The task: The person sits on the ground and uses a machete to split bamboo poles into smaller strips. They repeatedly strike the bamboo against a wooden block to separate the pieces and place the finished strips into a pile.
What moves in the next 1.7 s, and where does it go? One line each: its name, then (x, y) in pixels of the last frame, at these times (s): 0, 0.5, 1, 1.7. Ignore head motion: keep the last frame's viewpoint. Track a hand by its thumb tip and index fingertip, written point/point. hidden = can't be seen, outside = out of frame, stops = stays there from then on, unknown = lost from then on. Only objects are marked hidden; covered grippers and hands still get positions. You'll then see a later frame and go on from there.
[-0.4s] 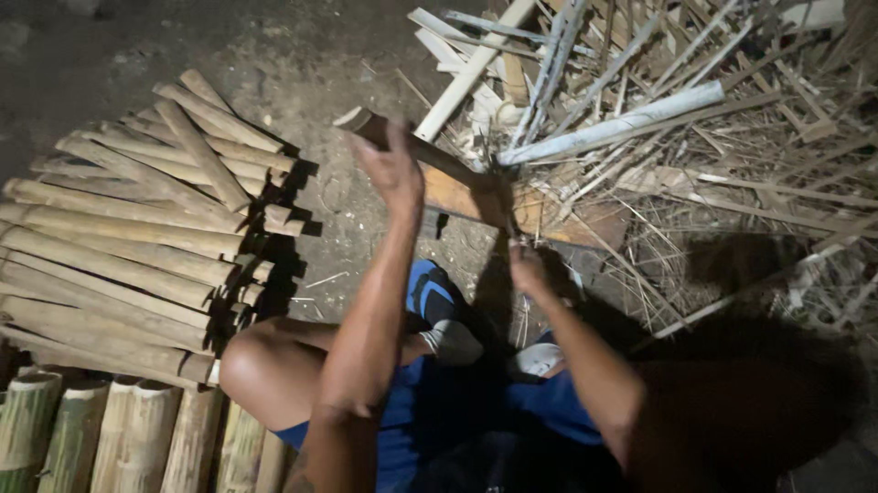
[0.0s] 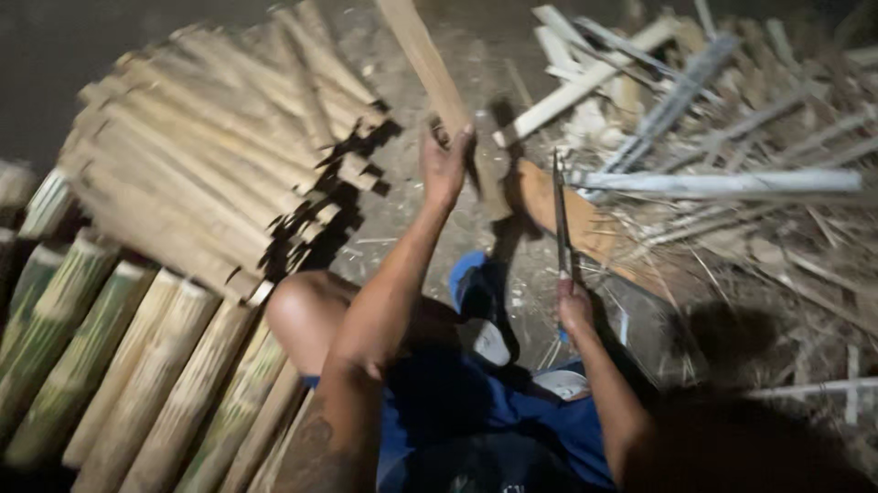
split bamboo piece: (439, 93) (283, 125) hidden hidden
machete with blue handle: (561, 240) (549, 242) (617, 203) (833, 145)
long whitish bamboo strip: (713, 182) (713, 182) (713, 182) (874, 102)
gray bamboo scraps: (669, 110) (669, 110) (669, 110) (683, 92)
left hand: (471, 145)/(454, 137) (342, 149)/(311, 153) (570, 212)/(568, 168) (689, 186)/(699, 157)
right hand: (563, 276)/(555, 295) (553, 276)/(553, 285) (620, 270)/(636, 255) (759, 235)/(793, 228)

